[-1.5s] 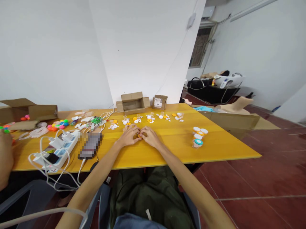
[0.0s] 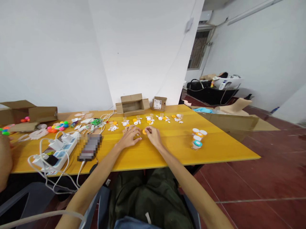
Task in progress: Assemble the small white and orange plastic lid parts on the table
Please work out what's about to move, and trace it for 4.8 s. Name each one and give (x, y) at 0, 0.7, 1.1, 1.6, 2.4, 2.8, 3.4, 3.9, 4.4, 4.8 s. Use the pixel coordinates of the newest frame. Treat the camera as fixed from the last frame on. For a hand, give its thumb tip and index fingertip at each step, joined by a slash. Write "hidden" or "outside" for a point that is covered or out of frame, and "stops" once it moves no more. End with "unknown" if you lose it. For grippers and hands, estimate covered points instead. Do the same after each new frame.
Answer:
bunch of small white gear parts: hidden hidden (138, 134) (138, 132) (139, 133) (138, 133) (137, 134) (135, 135) (133, 136) (131, 136)
left hand: (141, 139)/(141, 137) (140, 136)/(141, 139) (139, 133)/(140, 136) (139, 132)/(140, 135) (139, 133)/(140, 135) (138, 132)/(139, 134) (139, 132)/(139, 135) (139, 136)/(141, 139) (138, 136)/(140, 139) (130, 126)/(132, 128)
right hand: (144, 130)/(142, 132) (143, 134)/(140, 135) (143, 133)/(139, 132) (137, 135)/(136, 134) (138, 135)/(137, 136) (138, 135)/(137, 136) (140, 136)/(140, 136) (143, 133)/(141, 134) (143, 133)/(141, 134) (142, 133)/(138, 134)

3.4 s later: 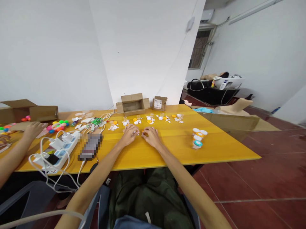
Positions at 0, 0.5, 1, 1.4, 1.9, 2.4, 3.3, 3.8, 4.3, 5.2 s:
bunch of small white gear parts: (137, 134) (135, 134) (133, 135) (131, 136) (131, 136) (131, 136) (131, 136) (130, 136) (128, 137) hidden
left hand: (139, 132)/(139, 135) (139, 135)/(141, 139) (138, 135)/(140, 139) (130, 126)/(132, 127) (133, 131)/(131, 130) (134, 134)/(131, 135) (133, 135)/(131, 134) (132, 128)/(131, 130) (124, 120)/(125, 125) (115, 118)/(119, 122)
right hand: (141, 136)/(140, 136) (143, 133)/(141, 133) (143, 133)/(141, 134) (142, 133)/(138, 134) (141, 134)/(138, 134) (139, 137)/(137, 134) (137, 134)/(135, 131) (133, 132)/(130, 130) (124, 139)/(124, 131) (113, 141)/(110, 137)

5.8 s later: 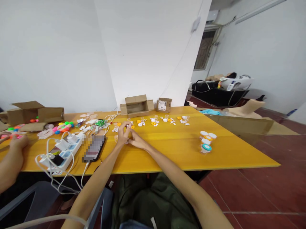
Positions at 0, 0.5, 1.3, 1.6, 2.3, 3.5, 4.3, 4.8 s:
small container with orange ring: (203, 135) (203, 135) (203, 135) (199, 134) (190, 133) (148, 135) stops
left hand: (131, 125)/(133, 127) (145, 132)/(145, 131) (147, 141)/(149, 140) (147, 141)/(149, 140) (148, 141)/(149, 140) (146, 134)/(146, 137) (146, 134)/(144, 140) (147, 135)/(144, 139)
right hand: (126, 140)/(122, 130) (144, 136)/(140, 130) (162, 140)/(162, 137) (189, 128)/(194, 128) (183, 130)/(185, 129) (144, 139)/(146, 136) stops

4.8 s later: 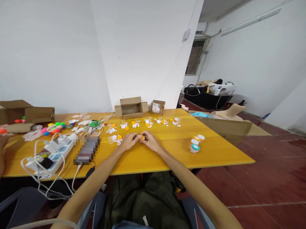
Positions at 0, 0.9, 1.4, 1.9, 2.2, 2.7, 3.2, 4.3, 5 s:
left hand: (141, 136)/(138, 141) (141, 138)/(141, 138) (141, 137)/(140, 139) (141, 137)/(139, 140) (141, 138)/(141, 138) (141, 137)/(140, 137) (139, 135)/(137, 139) (138, 133)/(139, 130) (141, 137)/(140, 131)
right hand: (138, 141)/(140, 137) (140, 140)/(142, 136) (140, 141)/(141, 137) (140, 141)/(141, 137) (140, 140)/(141, 136) (139, 140)/(141, 136) (140, 141)/(140, 136) (139, 136)/(138, 129) (145, 133)/(142, 129)

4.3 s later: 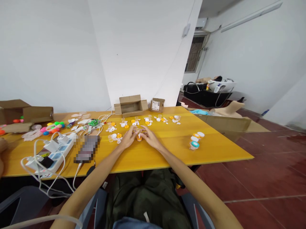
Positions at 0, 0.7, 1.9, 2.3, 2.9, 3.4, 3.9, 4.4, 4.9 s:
clear plastic cap: (139, 128) (144, 128) (153, 129) stops
left hand: (138, 131)/(139, 128) (141, 136)/(139, 129) (141, 137)/(140, 139) (141, 134)/(139, 136) (139, 135)/(140, 137) (139, 136)/(141, 137) (141, 136)/(141, 136) (141, 136)/(141, 136) (137, 131)/(136, 130)
right hand: (138, 135)/(137, 127) (145, 131)/(141, 127) (152, 130)/(149, 125) (136, 140)/(135, 133) (137, 139)/(137, 136) (137, 139)/(137, 137) (136, 139)/(136, 136) (136, 139)/(137, 136) (137, 138)/(136, 134)

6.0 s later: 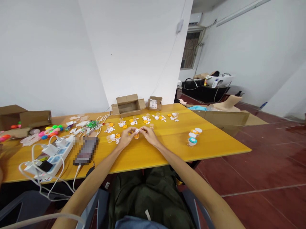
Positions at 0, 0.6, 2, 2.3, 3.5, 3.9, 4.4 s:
white plastic gear insert: (137, 130) (137, 130) (138, 130) (137, 130) (141, 127) stops
left hand: (138, 132)/(138, 130) (138, 132)/(138, 130) (137, 132)/(138, 131) (139, 131)/(139, 131) (142, 126)/(142, 126) (144, 129)/(143, 128) (144, 129)/(143, 127)
right hand: (137, 131)/(136, 133) (137, 131)/(136, 134) (138, 128)/(139, 136) (144, 123)/(143, 128) (141, 128)/(140, 128) (141, 128)/(141, 131) (143, 128)/(143, 132)

